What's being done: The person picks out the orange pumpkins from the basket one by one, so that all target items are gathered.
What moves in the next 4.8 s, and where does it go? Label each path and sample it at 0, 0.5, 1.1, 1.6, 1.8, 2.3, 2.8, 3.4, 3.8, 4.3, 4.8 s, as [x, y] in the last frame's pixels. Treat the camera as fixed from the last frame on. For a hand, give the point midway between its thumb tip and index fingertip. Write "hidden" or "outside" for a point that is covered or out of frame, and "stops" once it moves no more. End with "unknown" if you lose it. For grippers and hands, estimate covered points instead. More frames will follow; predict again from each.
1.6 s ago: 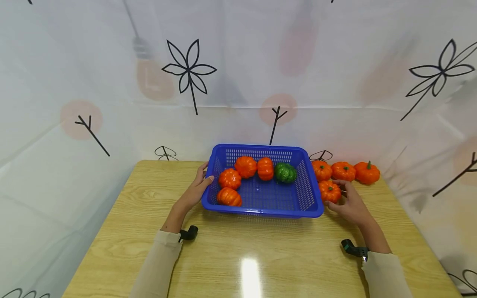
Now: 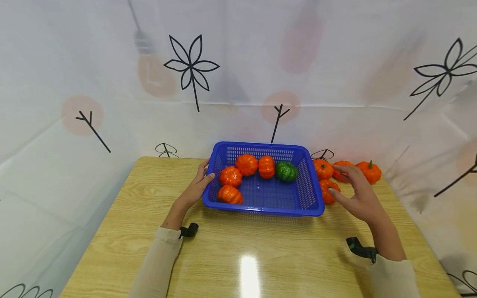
orange toy pumpkin: [230, 195] [230, 195] [230, 195] [230, 195] [230, 195] [230, 195] [230, 195] [236, 195] [243, 192] [252, 188] [268, 183]
right hand: [342, 181] [310, 180] [269, 183] [246, 190] [240, 197] [238, 200] [237, 198] [244, 198] [250, 194] [260, 189] [277, 183]

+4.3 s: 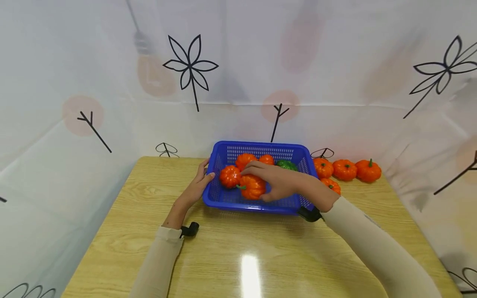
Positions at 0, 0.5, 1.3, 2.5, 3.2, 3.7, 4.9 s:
orange toy pumpkin: [252, 187] [268, 182] [308, 173] [353, 178] [355, 190] [354, 190] [358, 189]
right hand: [260, 188] [277, 182] [320, 175] [366, 179] [368, 189] [368, 189] [297, 154]

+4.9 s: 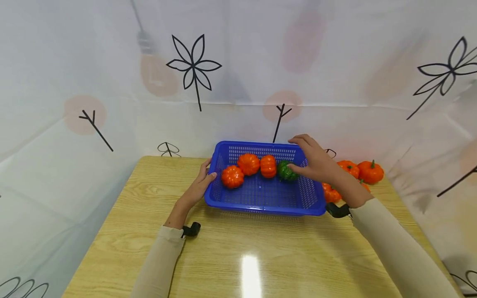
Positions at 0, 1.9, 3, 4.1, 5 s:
orange toy pumpkin: [268, 166] [272, 163] [304, 159] [351, 175] [385, 185]
right hand: [299, 154] [279, 163] [317, 158] [366, 177] [401, 185]

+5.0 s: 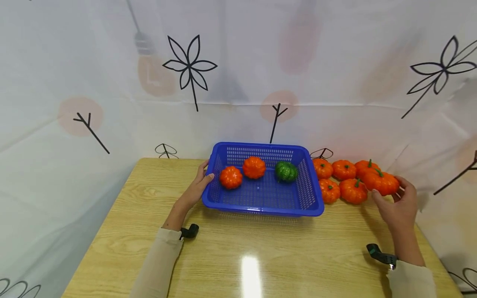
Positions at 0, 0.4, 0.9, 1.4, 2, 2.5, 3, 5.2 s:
right hand: [398, 183] [403, 191] [400, 195] [403, 192] [398, 176] [352, 165] [313, 153] [266, 159]

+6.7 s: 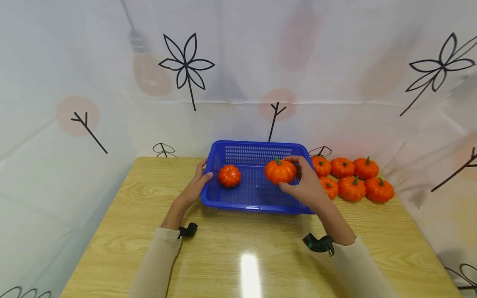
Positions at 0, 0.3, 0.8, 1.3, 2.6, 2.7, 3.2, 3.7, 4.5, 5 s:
orange toy pumpkin: [280, 172] [290, 178] [309, 188] [328, 194] [332, 214] [331, 214] [331, 220] stops
right hand: [293, 171] [303, 177] [318, 188] [338, 194] [344, 215] [343, 215] [347, 210] [324, 182] [261, 165] [239, 174]

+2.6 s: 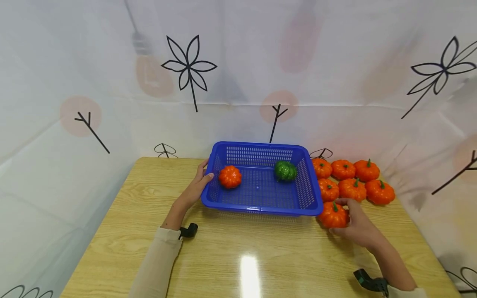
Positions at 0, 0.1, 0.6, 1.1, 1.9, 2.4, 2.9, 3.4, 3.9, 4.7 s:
orange toy pumpkin: [230, 177] [230, 177] [230, 177] [230, 177] [230, 177] [230, 177] [230, 178] [234, 176] [238, 172] [257, 167]
right hand: [344, 217] [344, 217] [348, 212] [325, 184] [262, 166] [240, 175] [237, 181] [240, 178] [245, 174] [265, 168]

